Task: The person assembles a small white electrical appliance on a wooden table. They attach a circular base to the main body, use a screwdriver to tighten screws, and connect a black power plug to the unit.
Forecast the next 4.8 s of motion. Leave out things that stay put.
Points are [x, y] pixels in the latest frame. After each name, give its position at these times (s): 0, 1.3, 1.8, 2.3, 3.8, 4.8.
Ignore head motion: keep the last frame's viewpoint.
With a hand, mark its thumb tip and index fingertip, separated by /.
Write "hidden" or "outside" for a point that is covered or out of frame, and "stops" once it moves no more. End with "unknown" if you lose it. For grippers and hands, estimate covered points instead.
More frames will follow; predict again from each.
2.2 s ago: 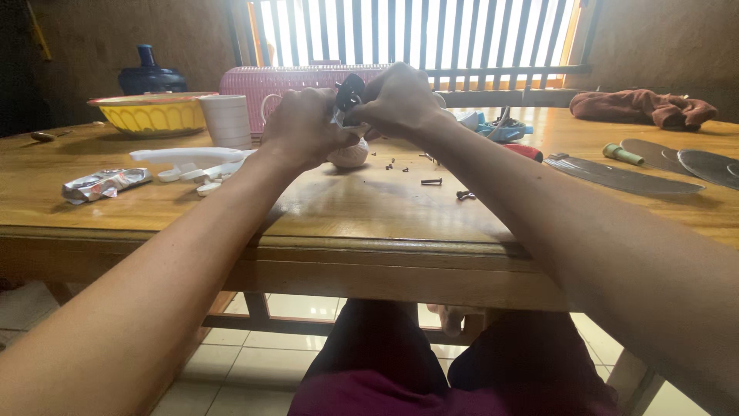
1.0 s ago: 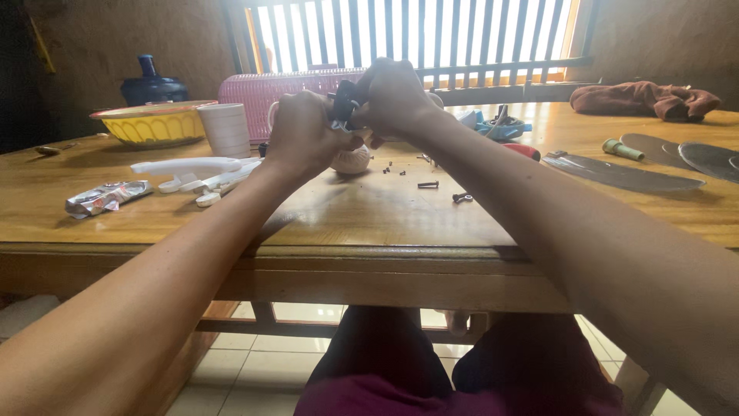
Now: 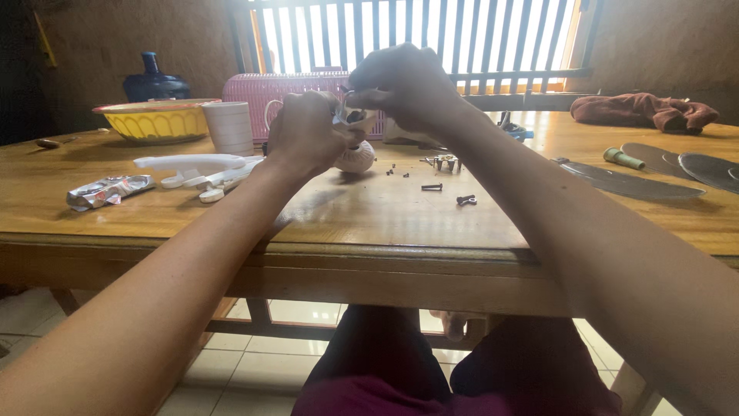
white fan motor body with cord: [356, 143] [367, 142] [367, 141] [368, 141] [372, 140] [361, 145]
black plastic connector insert: [352, 112] [367, 99] [357, 99] [355, 98] [373, 105] [353, 109]
left hand: [364, 136]/[344, 119] [348, 112]/[346, 90] [360, 124]/[351, 94] [346, 123]/[336, 105] [359, 108]/[349, 101] [344, 115]/[342, 104]
right hand: [348, 102]/[350, 90] [354, 119]/[349, 90] [367, 99]/[344, 93] [362, 110]/[343, 102] [360, 127]/[361, 112] [362, 105]/[357, 99]

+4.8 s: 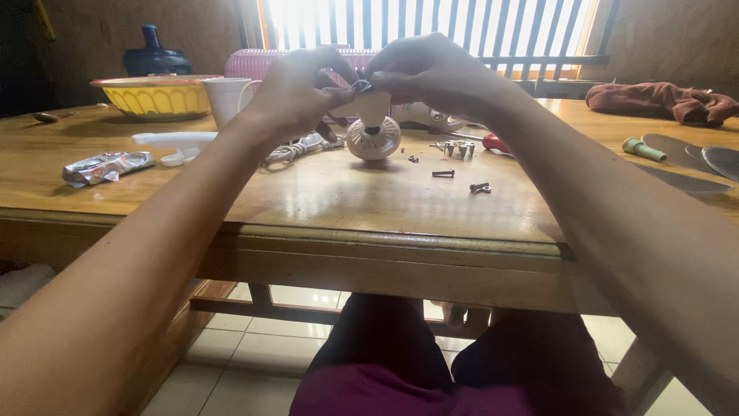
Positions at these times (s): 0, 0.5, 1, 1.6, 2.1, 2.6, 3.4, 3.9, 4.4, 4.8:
white fan motor body with cord: [372, 125] [374, 126] [366, 128] [364, 136] [362, 134] [362, 126] [353, 133] [354, 138] stops
black plastic connector insert: [365, 87] [369, 92] [363, 89] [371, 94] [369, 95] [356, 82] [351, 99] [354, 111] [350, 108] [350, 116]
left hand: [356, 92]/[353, 81] [361, 107]/[355, 82] [363, 112]/[348, 83] [369, 116]/[348, 85] [362, 111]/[347, 89] [350, 104]/[346, 68] [335, 102]/[354, 130] [335, 105]/[357, 130] [353, 99]/[367, 118] [344, 118]/[359, 108]
right hand: [375, 81]/[369, 76] [369, 101]/[370, 80] [364, 105]/[353, 84] [353, 121]/[363, 86] [348, 121]/[365, 86] [368, 84]/[356, 66] [351, 119]/[336, 91] [370, 100]/[365, 92] [359, 93]/[364, 95] [362, 99]/[369, 98]

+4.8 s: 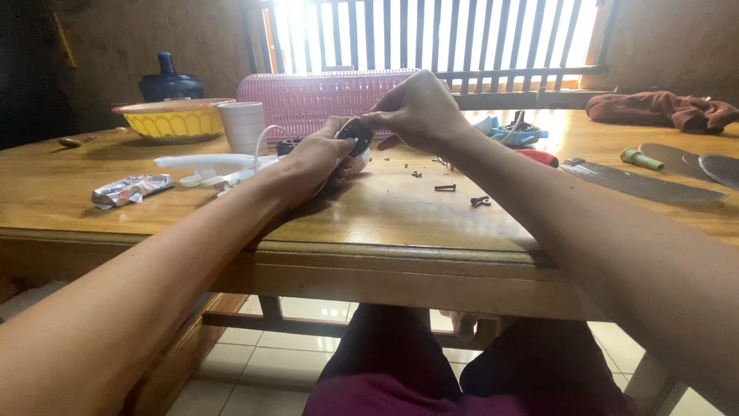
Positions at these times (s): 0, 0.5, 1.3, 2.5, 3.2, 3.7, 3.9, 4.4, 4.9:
left hand: [349, 137]/[363, 127] [343, 137]/[360, 126] [345, 119]/[357, 139] [349, 148]/[362, 113] [349, 137]/[366, 119] [349, 135]/[363, 138] [345, 133]/[364, 130] [345, 128]/[361, 122] [344, 154]/[355, 130]

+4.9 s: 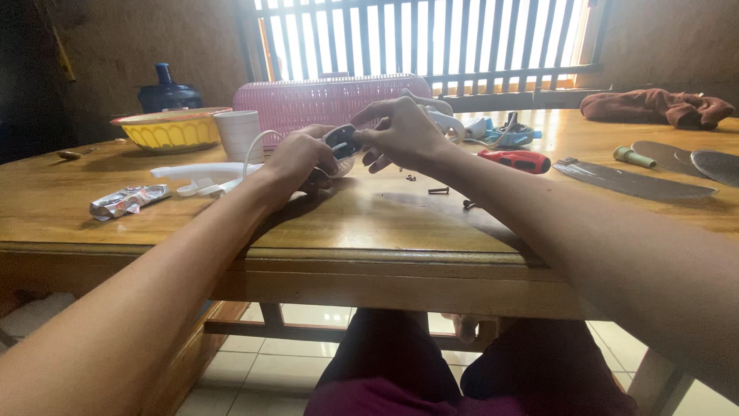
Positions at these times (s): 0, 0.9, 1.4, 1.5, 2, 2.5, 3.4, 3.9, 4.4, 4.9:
white fan motor body with cord: [342, 162] [360, 152] [357, 146] [356, 145] [351, 139] [352, 135] [348, 135] [351, 154] [356, 162] [355, 162]
black plastic connector insert: [341, 141] [349, 129] [346, 126] [342, 126] [335, 124] [333, 121] [327, 121] [327, 127] [341, 131] [347, 134]
left hand: [333, 165]/[344, 141] [342, 146]/[349, 137] [335, 119]/[326, 114] [329, 115]/[321, 115] [310, 109]/[311, 110] [322, 105]/[312, 108] [301, 110]/[307, 109] [308, 117]/[315, 120] [322, 117]/[326, 117] [332, 118]/[334, 120]
right hand: [355, 133]/[351, 124] [345, 164]/[337, 123] [345, 152]/[347, 121] [342, 151]/[344, 120] [333, 148]/[341, 113] [330, 146]/[335, 109] [330, 150]/[341, 113] [347, 153]/[333, 129] [351, 125]/[348, 126] [356, 136]/[353, 131]

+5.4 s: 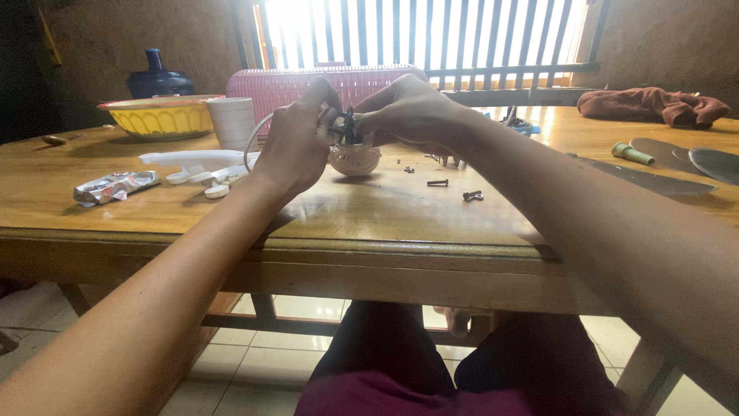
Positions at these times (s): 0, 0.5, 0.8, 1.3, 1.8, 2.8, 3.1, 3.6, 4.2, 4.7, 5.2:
black plastic connector insert: [349, 126] [347, 126] [349, 125] [348, 114] [343, 114] [346, 111] [345, 111] [335, 110] stops
left hand: [333, 106]/[334, 106] [333, 106]/[334, 109] [337, 106]/[338, 105] [323, 125]/[321, 114] [322, 119]/[315, 116] [325, 118]/[317, 113] [329, 112]/[325, 102] [319, 109]/[316, 110] [313, 105]/[309, 103] [313, 106]/[307, 110] [317, 102]/[314, 103]
right hand: [351, 125]/[348, 117] [351, 132]/[348, 119] [352, 129]/[346, 118] [354, 117]/[344, 111] [332, 111]/[335, 96] [346, 98]/[348, 95] [342, 100]/[343, 100] [335, 120]/[332, 97] [337, 120]/[333, 93] [331, 109]/[331, 92] [333, 124]/[329, 101]

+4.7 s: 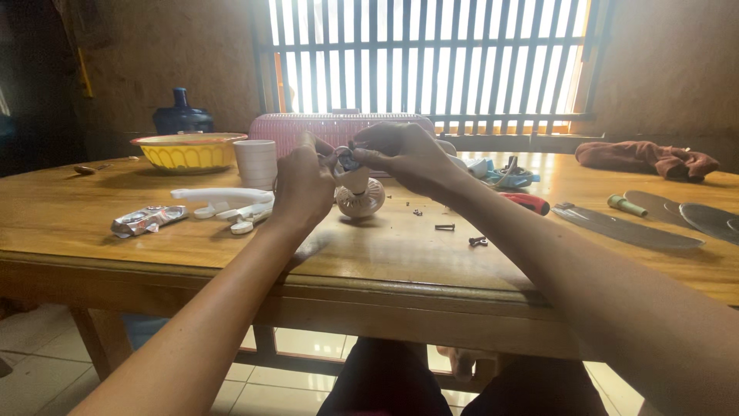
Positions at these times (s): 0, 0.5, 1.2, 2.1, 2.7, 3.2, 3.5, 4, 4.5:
right hand: [352, 157]/[351, 142] [353, 170]/[349, 150] [354, 166]/[351, 143] [357, 166]/[346, 150] [359, 171]/[344, 152] [353, 171]/[339, 150] [356, 179]/[340, 158] [353, 178]/[343, 157] [351, 174]/[340, 158]

